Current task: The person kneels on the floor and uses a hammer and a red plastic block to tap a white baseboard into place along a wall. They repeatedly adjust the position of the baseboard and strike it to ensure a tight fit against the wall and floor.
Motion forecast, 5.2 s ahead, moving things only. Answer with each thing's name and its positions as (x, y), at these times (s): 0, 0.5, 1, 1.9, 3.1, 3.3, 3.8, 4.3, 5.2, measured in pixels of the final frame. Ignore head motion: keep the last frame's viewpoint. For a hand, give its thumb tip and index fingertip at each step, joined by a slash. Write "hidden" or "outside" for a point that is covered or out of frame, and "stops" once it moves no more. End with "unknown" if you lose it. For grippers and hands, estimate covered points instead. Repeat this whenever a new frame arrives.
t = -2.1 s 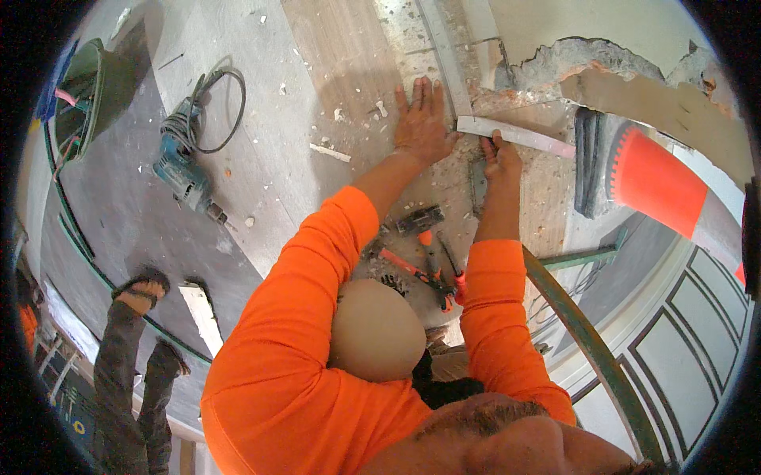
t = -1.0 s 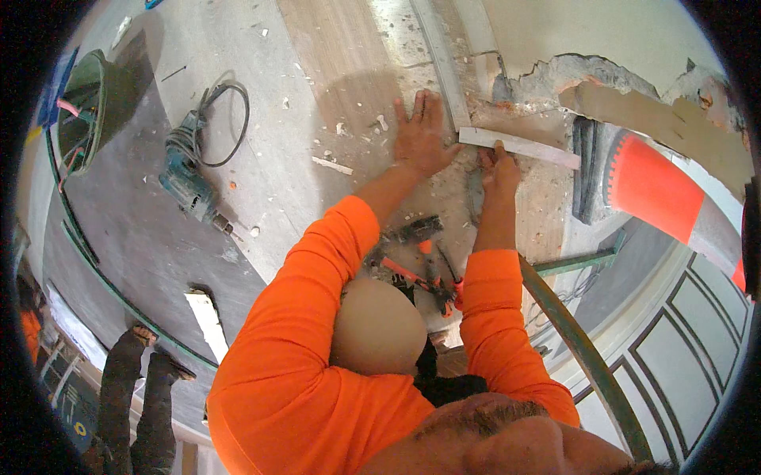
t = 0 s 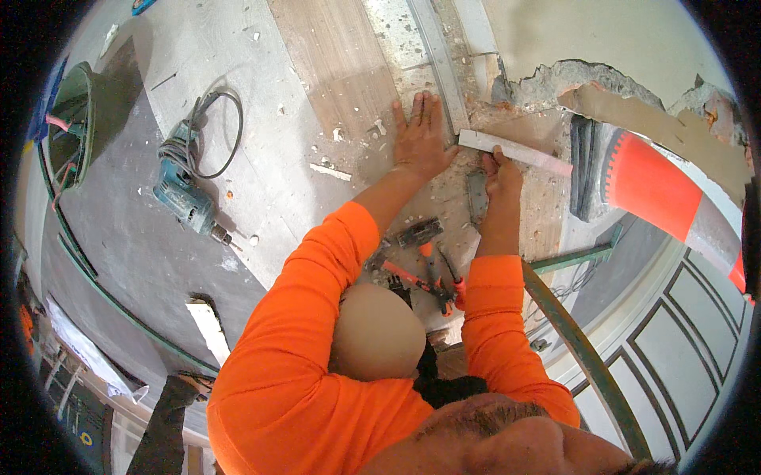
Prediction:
short silver-white metal strip: (516, 151) (517, 150) (517, 144) (530, 139) (536, 127) (542, 135) (551, 142) (552, 141) (565, 133)
left hand: (459, 144)/(433, 99) (462, 147)/(434, 100) (463, 144)/(437, 96) (465, 145)/(441, 98) (397, 154)/(375, 114) (396, 152)/(375, 113) (396, 152)/(377, 112) (397, 150)/(382, 110) (409, 151)/(393, 109)
right hand: (496, 148)/(499, 146) (497, 148)/(499, 145) (503, 141)/(502, 140) (511, 140)/(512, 140) (522, 122)/(516, 121) (522, 123)/(518, 120) (516, 123)/(510, 120) (514, 124)/(509, 122) (536, 134)/(534, 130)

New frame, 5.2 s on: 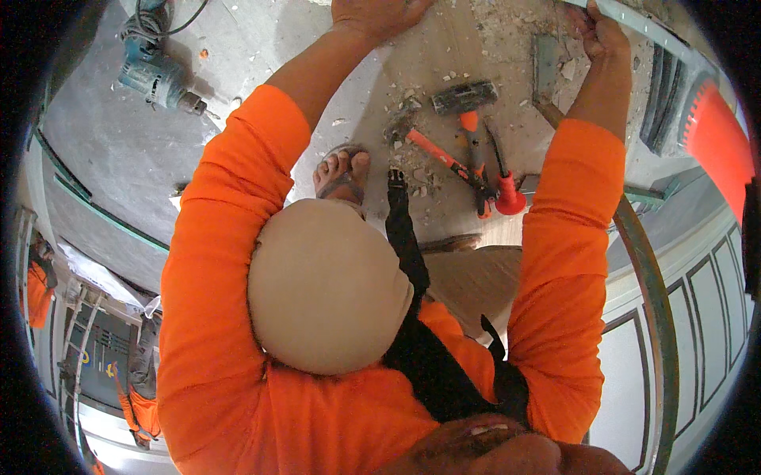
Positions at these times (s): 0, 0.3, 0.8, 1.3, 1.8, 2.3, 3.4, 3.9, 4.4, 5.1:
short silver-white metal strip: (630, 18) outside outside outside outside outside outside outside outside outside
claw hammer with orange and black handle: (451, 163) (451, 163) (451, 163) (459, 156) (474, 161) (613, 178) (678, 92) (667, 89) (664, 76) (661, 70)
left hand: outside outside outside outside (651, 47)/(646, 8) (610, 29)/outside (622, 17)/outside (610, 10)/outside (605, 5)/outside (597, 3)/outside
right hand: (595, 11)/(591, 6) outside outside (486, 171)/(487, 159) (474, 177)/(472, 156) (604, 184)/(601, 175) (668, 84)/(674, 75) (663, 84)/(666, 75) (658, 69)/(663, 62) (654, 69)/(654, 56)

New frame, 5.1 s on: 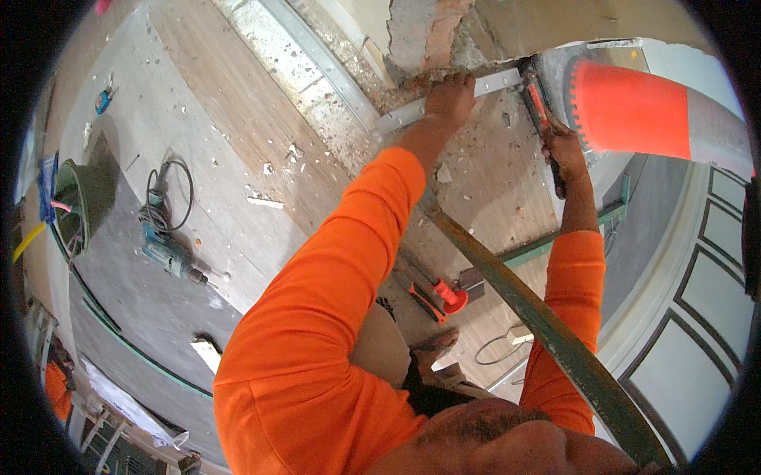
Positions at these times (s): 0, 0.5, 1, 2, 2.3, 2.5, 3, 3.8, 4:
short silver-white metal strip: (449, 97) (444, 98) (442, 97) (437, 98) stops
claw hammer with orange and black handle: (546, 125) (537, 123) (537, 120) (528, 119) (533, 121) (530, 121) (523, 117) (514, 128) (505, 130)
left hand: (475, 101)/(468, 80) (467, 101)/(462, 81) (461, 96)/(458, 80) (455, 96)/(451, 90) (459, 97)/(450, 83) (456, 96)/(449, 83) (458, 96)/(446, 81) (449, 92)/(446, 75) (449, 92)/(448, 75)
right hand: (542, 128)/(542, 113) (534, 125)/(532, 113) (532, 119)/(532, 109) (529, 111)/(527, 109) (529, 110)/(527, 106) (525, 112)/(530, 104) (525, 115)/(527, 102) (515, 122)/(512, 115) (506, 121)/(499, 120)

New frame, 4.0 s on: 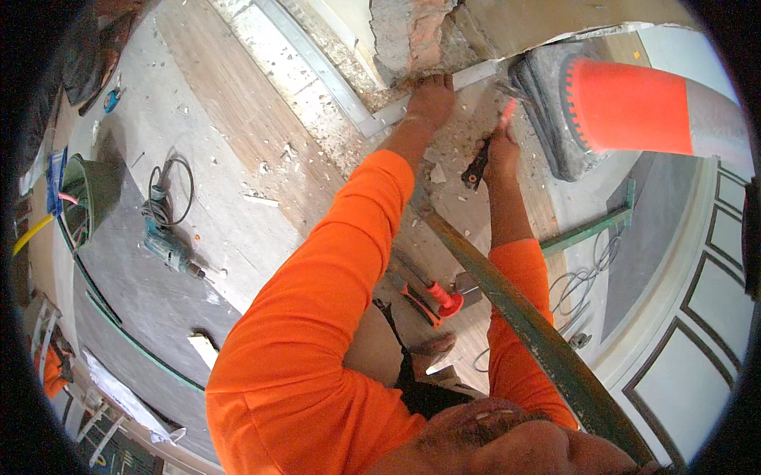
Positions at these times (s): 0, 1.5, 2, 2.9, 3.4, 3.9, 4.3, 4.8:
claw hammer with orange and black handle: (501, 128) (487, 125) (490, 277) (408, 166) (420, 157) (406, 153) (395, 158) (371, 168)
left hand: (444, 92)/(443, 75) (441, 80)/(437, 68) (296, 106)/(280, 88) (277, 148)/(254, 133) stops
right hand: (501, 119)/(494, 119) (488, 114)/(480, 127) (488, 261)/(482, 269) (409, 151)/(405, 153) (424, 141)/(417, 145) (418, 141)/(412, 145) (409, 141)/(398, 146) (381, 151)/(375, 150)

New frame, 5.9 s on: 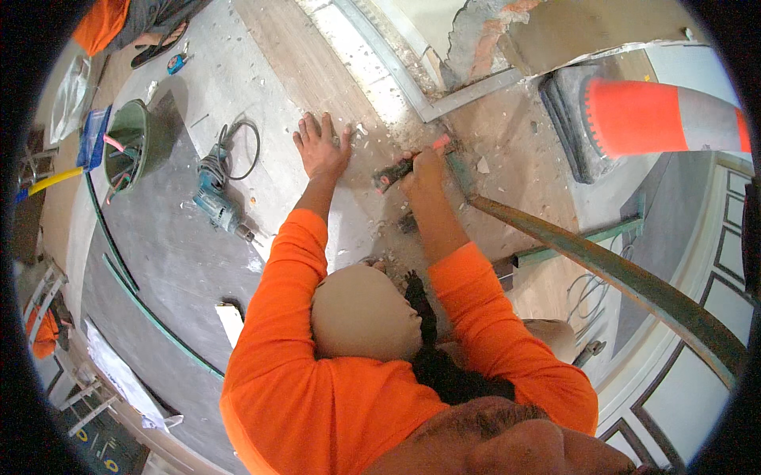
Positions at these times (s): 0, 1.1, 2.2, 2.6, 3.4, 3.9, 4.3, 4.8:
claw hammer with orange and black handle: (420, 157) (397, 157) (422, 155) (441, 196) (486, 148) (541, 88) (539, 67) (540, 73)
right hand: (435, 148)/(426, 150) (400, 145)/(395, 146) (434, 140)/(421, 146) (435, 183)/(430, 188) (477, 140)/(476, 143) (535, 91)/(539, 89) (538, 71)/(531, 59) (533, 85)/(538, 84)

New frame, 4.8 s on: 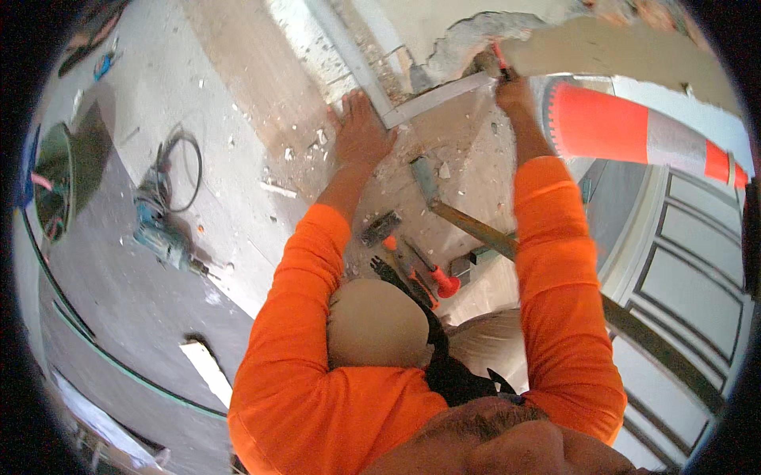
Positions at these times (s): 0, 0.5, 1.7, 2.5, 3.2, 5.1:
claw hammer with orange and black handle: (505, 71) (423, 161) (369, 172) (418, 234) (493, 236) (513, 215)
left hand: (394, 128)/(359, 93) (380, 132)/(354, 93) (296, 138)/(273, 116) (304, 136)/(270, 110) (326, 186)/(299, 161) (336, 200)/(322, 170)
right hand: (498, 83)/(501, 82) (422, 159)/(410, 163) (365, 165)/(358, 163) (415, 245)/(417, 230) (494, 243)/(501, 238) (514, 212)/(523, 210)

